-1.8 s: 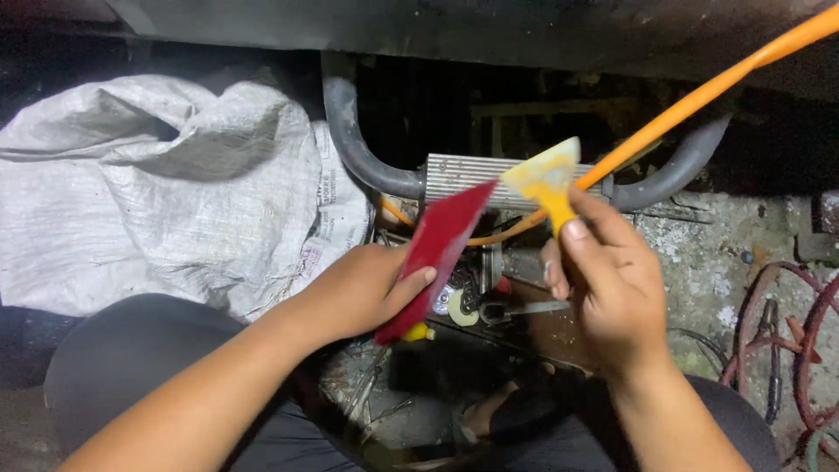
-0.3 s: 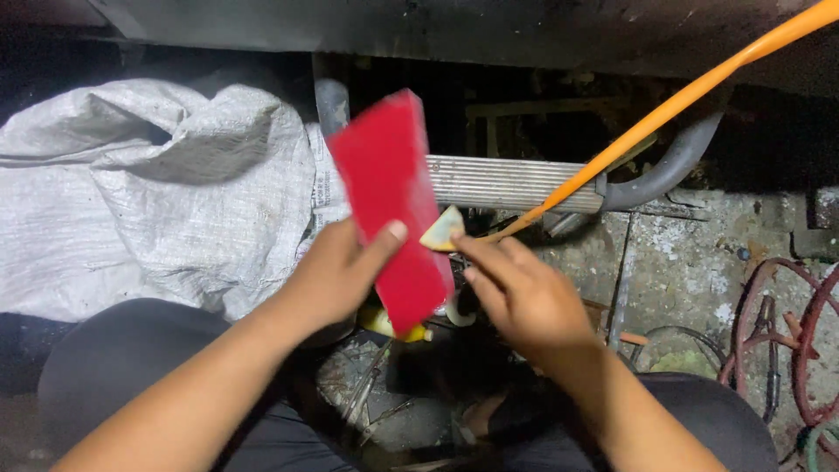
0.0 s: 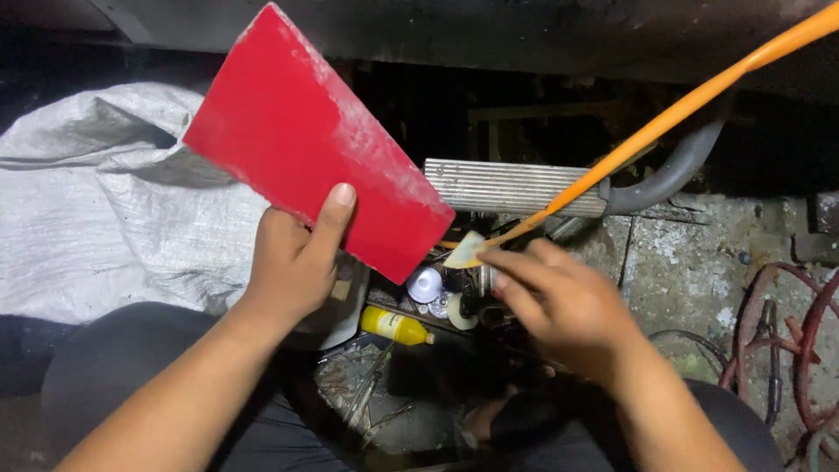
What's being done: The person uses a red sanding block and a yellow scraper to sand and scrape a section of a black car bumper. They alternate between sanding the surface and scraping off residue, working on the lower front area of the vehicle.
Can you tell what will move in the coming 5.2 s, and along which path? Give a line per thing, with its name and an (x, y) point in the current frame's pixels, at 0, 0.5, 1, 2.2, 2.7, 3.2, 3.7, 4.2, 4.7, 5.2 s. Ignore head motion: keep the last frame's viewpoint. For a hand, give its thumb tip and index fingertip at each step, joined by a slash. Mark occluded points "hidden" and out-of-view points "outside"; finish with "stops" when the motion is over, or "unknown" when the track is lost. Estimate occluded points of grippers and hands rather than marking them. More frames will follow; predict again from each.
red flat plastic sanding block: (315, 147) (345, 163) (370, 188) (363, 179) (404, 238) (457, 216) (340, 143) (373, 174) (436, 249) (443, 267)
yellow scraper: (477, 254) (480, 234) (473, 233) (483, 237) (498, 203) (540, 192) (532, 183) (522, 240) (494, 243) (488, 234)
left hand: (344, 192)/(358, 194) (356, 187)/(376, 183) (369, 199)/(380, 187) (393, 224)/(397, 207) (420, 224)/(439, 175) (453, 220)/(472, 157) (378, 176)/(371, 149) (386, 192)/(405, 201) (451, 278)/(466, 267) (453, 295)/(448, 318)
right hand: (500, 284)/(481, 259) (506, 268)/(488, 235) (497, 267)/(481, 235) (498, 257)/(487, 234) (509, 244)/(503, 198) (538, 243)/(552, 192) (536, 241)/(543, 196) (552, 247)/(541, 249) (523, 249)/(504, 248) (521, 242)/(501, 249)

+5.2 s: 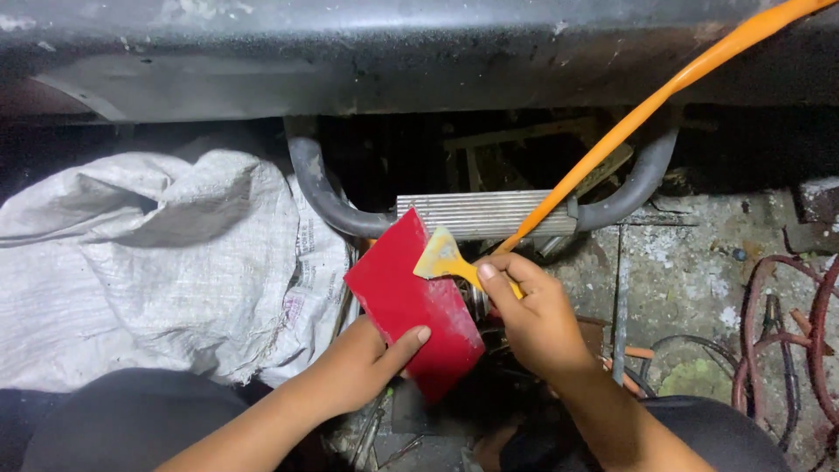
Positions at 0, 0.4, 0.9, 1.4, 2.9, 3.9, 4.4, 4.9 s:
red flat plastic sanding block: (413, 302) (397, 283) (369, 261) (457, 355) (350, 246) (396, 281) (368, 248) (446, 336)
yellow scraper: (455, 264) (492, 236) (440, 264) (545, 236) (439, 276) (445, 265) (453, 271) (476, 261)
left hand: (424, 328)/(424, 351) (405, 301)/(414, 331) (384, 288)/(395, 311) (422, 353)/(468, 320) (354, 256)/(372, 264) (398, 290)/(410, 302) (374, 263)/(386, 288) (445, 355)/(438, 356)
right hand: (486, 269)/(470, 276) (515, 263)/(503, 231) (471, 303)/(454, 265) (533, 274)/(541, 229) (455, 304)/(443, 267) (460, 293)/(451, 257) (466, 299)/(457, 264) (476, 284)/(477, 254)

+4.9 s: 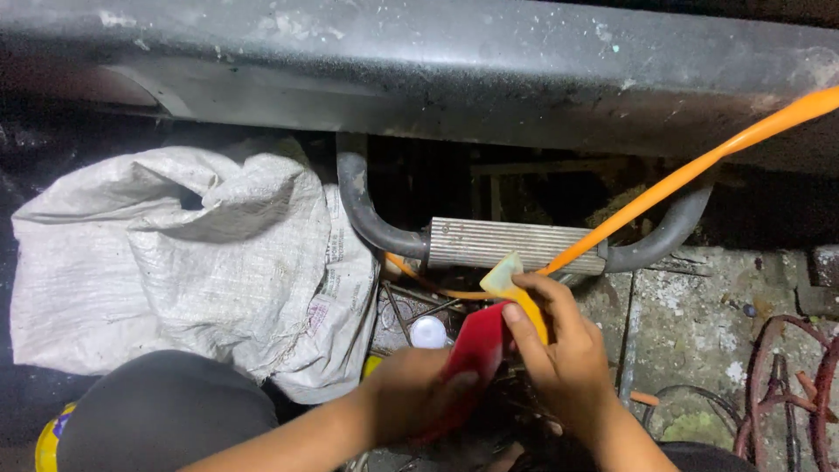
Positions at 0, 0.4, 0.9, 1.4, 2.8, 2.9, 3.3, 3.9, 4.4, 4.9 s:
red flat plastic sanding block: (472, 361) (431, 282) (431, 272) (415, 262) (336, 207) (348, 212) (421, 261) (423, 275) (304, 198) (460, 292)
yellow scraper: (514, 290) (474, 305) (497, 299) (508, 281) (489, 304) (491, 297) (490, 295) (515, 284) (494, 295) (528, 276)
left hand: (473, 380)/(460, 379) (434, 307)/(427, 332) (432, 301)/(424, 324) (420, 294)/(418, 308) (356, 228)/(362, 216) (375, 243)/(376, 232) (428, 299)/(431, 301) (431, 298)/(435, 308) (339, 252)/(342, 225) (426, 336)/(457, 279)
right hand: (513, 313)/(514, 283) (479, 333)/(477, 299) (503, 323)/(503, 291) (518, 306)/(517, 276) (503, 320)/(488, 298) (502, 314)/(489, 288) (501, 310)/(503, 282) (528, 302)/(526, 287) (510, 310)/(500, 291) (551, 303)/(529, 279)

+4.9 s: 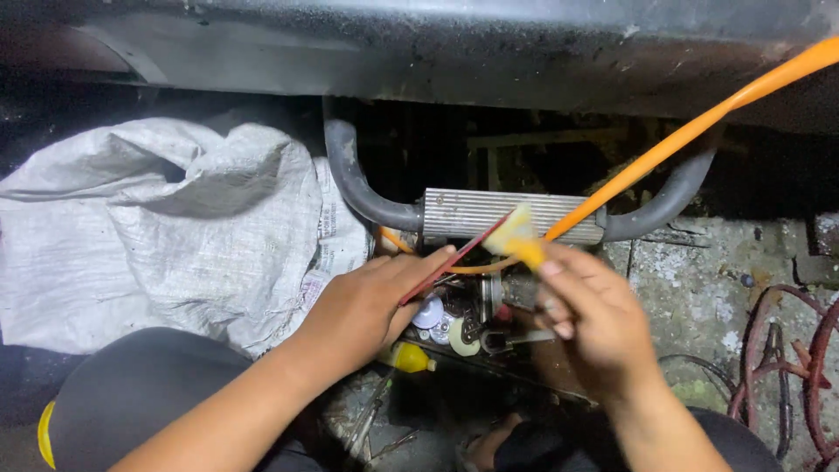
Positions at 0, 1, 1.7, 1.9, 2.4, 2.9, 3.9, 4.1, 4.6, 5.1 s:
red flat plastic sanding block: (452, 261) (441, 260) (443, 281) (425, 260) (364, 222) (425, 280) (391, 298) (452, 280) (400, 226) (333, 158)
yellow scraper: (522, 244) (494, 254) (527, 285) (518, 287) (503, 274) (489, 273) (467, 272) (467, 232) (587, 157) outside
left hand: (419, 307)/(449, 248) (421, 297)/(445, 245) (426, 281)/(460, 267) (336, 226)/(403, 226) (384, 247)/(394, 239) (436, 296)/(438, 302) (400, 256)/(406, 226) (458, 325)/(477, 273) unknown
right hand: (545, 270)/(523, 248) (518, 278)/(492, 255) (483, 307)/(460, 281) (474, 302)/(459, 292) (496, 290)/(497, 304) (480, 291)/(479, 293) (478, 291)/(461, 264) (476, 275)/(458, 255) (598, 178)/(580, 139) outside

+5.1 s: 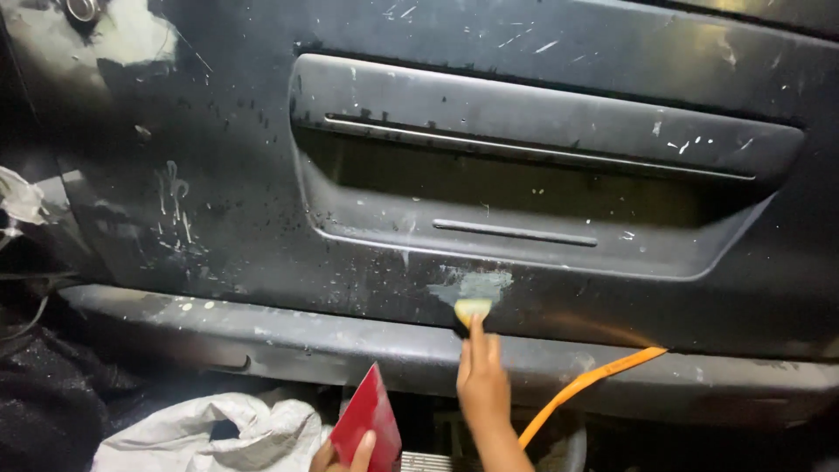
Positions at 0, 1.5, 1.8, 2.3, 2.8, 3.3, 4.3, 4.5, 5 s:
red flat plastic sanding block: (367, 426) (404, 318) (460, 297) (418, 355) (433, 312) (370, 354) (235, 291) (264, 256) (468, 300)
yellow scraper: (473, 319) (490, 320) (524, 377) (557, 306) (520, 367) (482, 331) (328, 273) (361, 272) (528, 311)
left hand: (371, 426)/(364, 401) (417, 335)/(448, 302) (485, 323)/(509, 293) (447, 368)/(466, 349) (455, 332)/(481, 308) (388, 363)/(414, 335) (242, 300)/(255, 318) (286, 282)/(278, 272) (482, 324)/(473, 272)
right hand: (465, 350)/(476, 316) (479, 358)/(483, 322) (522, 404)/(520, 372) (544, 334)/(557, 302) (511, 386)/(520, 359) (472, 363)/(475, 330) (356, 303)/(328, 281) (390, 294)/(360, 279) (548, 328)/(518, 311)

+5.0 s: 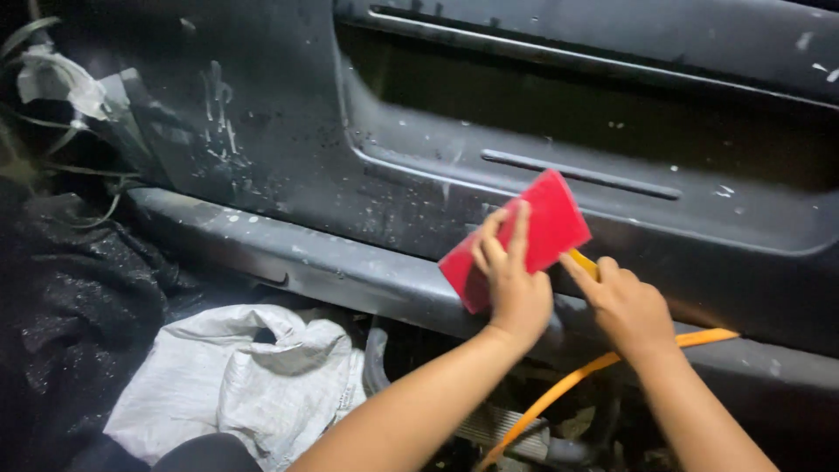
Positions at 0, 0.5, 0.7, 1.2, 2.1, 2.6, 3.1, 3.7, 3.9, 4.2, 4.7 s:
red flat plastic sanding block: (514, 240) (601, 290) (531, 224) (355, 200) (481, 254) (572, 301) (518, 236) (289, 231) (293, 231) (402, 256) (473, 337)
yellow scraper: (582, 264) (628, 284) (645, 292) (462, 243) (561, 261) (772, 339) (624, 306) (406, 252) (444, 227) (559, 263) (694, 384)
left hand: (526, 269)/(524, 207) (614, 345)/(646, 338) (549, 287)/(564, 271) (378, 257)/(387, 249) (504, 271)/(494, 208) (605, 343)/(646, 325) (522, 297)/(550, 283) (306, 267)/(355, 231) (313, 258)/(335, 198) (422, 271)/(435, 215) (464, 327)/(473, 331)
right hand: (601, 285)/(569, 262) (703, 359)/(708, 354) (625, 299)/(639, 294) (436, 241)/(470, 241) (599, 294)/(562, 268) (758, 357)/(767, 339) (600, 299)/(625, 302) (403, 302)/(405, 259) (471, 282)/(442, 233) (601, 304)/(559, 270) (692, 421)/(692, 409)

